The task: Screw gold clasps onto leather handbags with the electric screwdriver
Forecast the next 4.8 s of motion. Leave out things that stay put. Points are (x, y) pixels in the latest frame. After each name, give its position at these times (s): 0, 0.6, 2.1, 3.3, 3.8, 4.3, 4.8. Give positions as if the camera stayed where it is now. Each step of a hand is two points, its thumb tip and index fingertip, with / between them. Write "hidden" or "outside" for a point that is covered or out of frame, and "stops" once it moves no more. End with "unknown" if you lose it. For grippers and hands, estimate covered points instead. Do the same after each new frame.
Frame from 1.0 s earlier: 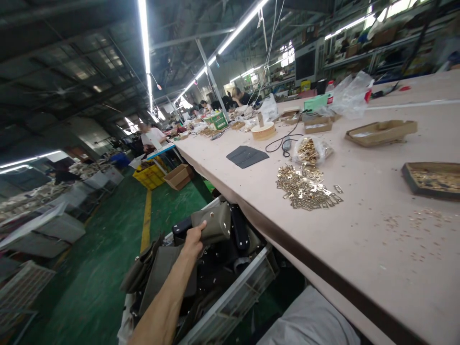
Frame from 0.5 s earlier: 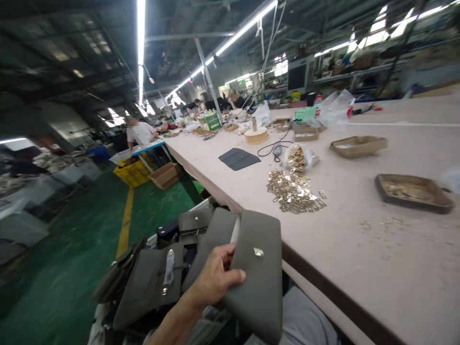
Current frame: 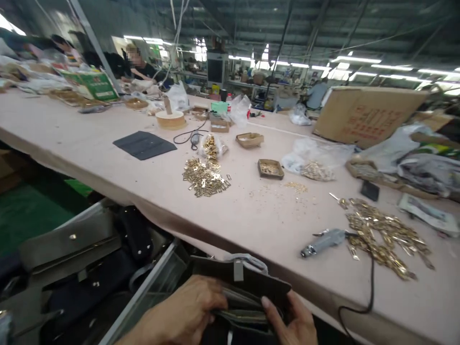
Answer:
olive green leather handbag: (241, 302) (252, 302) (281, 281) hidden (266, 295) (251, 295) (248, 295)
gold clasp face plate: hidden hidden hidden (343, 247) (313, 260) (255, 273) (252, 271)
small leather cutout scrap: hidden (251, 253) (216, 224) stops
left hand: (215, 322)/(229, 321) (256, 247)/(253, 247) (272, 252)/(263, 244) unknown
right hand: (267, 296)/(272, 284) (282, 297)/(280, 291) (306, 286)/(298, 283) (348, 253)/(343, 248) (314, 266)/(311, 257) (261, 268)/(258, 264) (255, 267)/(253, 265)

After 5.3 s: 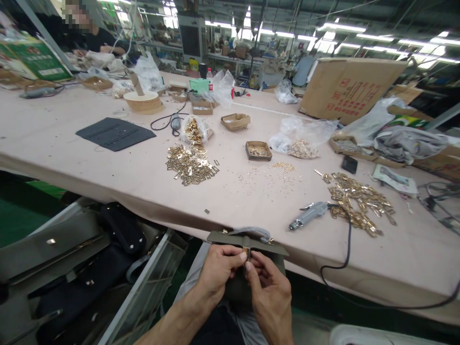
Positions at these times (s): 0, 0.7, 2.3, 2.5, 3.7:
gold clasp face plate: (247, 255) (246, 269) (242, 269) (244, 271) (249, 238)
left hand: (251, 256)/(250, 258) (252, 258)/(244, 267) (247, 256)/(240, 269) (251, 256)/(242, 269) (254, 237)/(256, 240)
right hand: (249, 265)/(251, 253) (246, 272)/(249, 266) (242, 272)/(242, 272) (242, 277)/(243, 266) (252, 231)/(252, 239)

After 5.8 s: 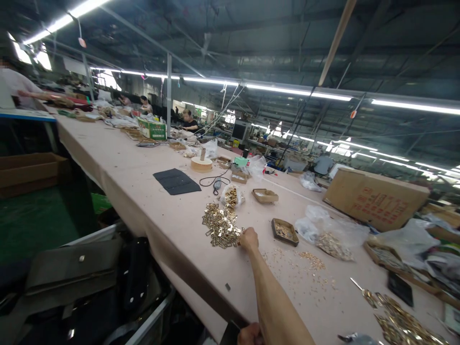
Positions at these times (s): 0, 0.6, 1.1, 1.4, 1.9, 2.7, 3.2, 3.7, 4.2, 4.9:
gold clasp backing plate: hidden (242, 235) (257, 239) (289, 317) outside stops

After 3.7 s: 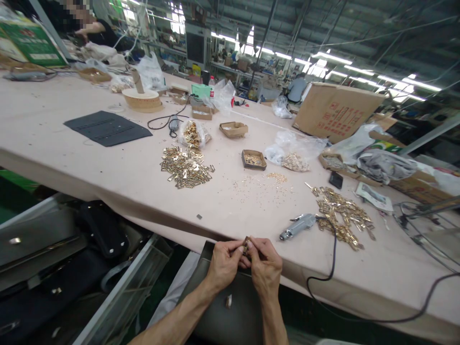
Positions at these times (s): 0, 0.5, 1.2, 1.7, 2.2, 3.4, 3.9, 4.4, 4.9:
olive green leather handbag: (229, 297) (229, 287) (232, 288) (235, 286) (235, 278) (235, 274) (235, 276) (233, 279) (229, 294)
gray electric screwdriver: (299, 226) (299, 226) (304, 226) (308, 226) hidden (295, 209) (294, 209) (294, 220) (293, 236)
left hand: (248, 247)/(253, 242) (251, 246)/(253, 245) (249, 247)/(250, 248) (249, 249)/(250, 250) (249, 245)/(250, 248) (249, 242)/(250, 247) (250, 243)/(250, 248) (249, 243)/(250, 249) (247, 241)/(249, 253)

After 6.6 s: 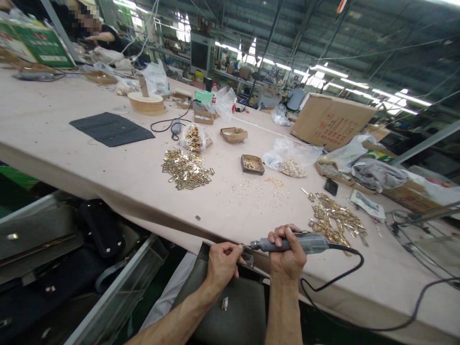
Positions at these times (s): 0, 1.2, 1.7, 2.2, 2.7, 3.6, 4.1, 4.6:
olive green leather handbag: (226, 299) (224, 287) (222, 282) (224, 277) (226, 274) (227, 271) (227, 273) (225, 290)
gray electric screwdriver: (291, 243) (270, 234) (305, 228) (293, 219) (293, 214) (288, 209) (288, 210) hidden
left hand: (242, 245)/(244, 256) (245, 249)/(244, 261) (246, 255)/(248, 252) (242, 254)/(247, 244) (243, 247)/(246, 242) stops
right hand: (287, 230)/(290, 230) (250, 230)/(253, 229) (303, 215)/(307, 214) (297, 209)/(299, 211) (298, 202)/(296, 207) (296, 200)/(293, 203) (293, 199)/(292, 203) unknown

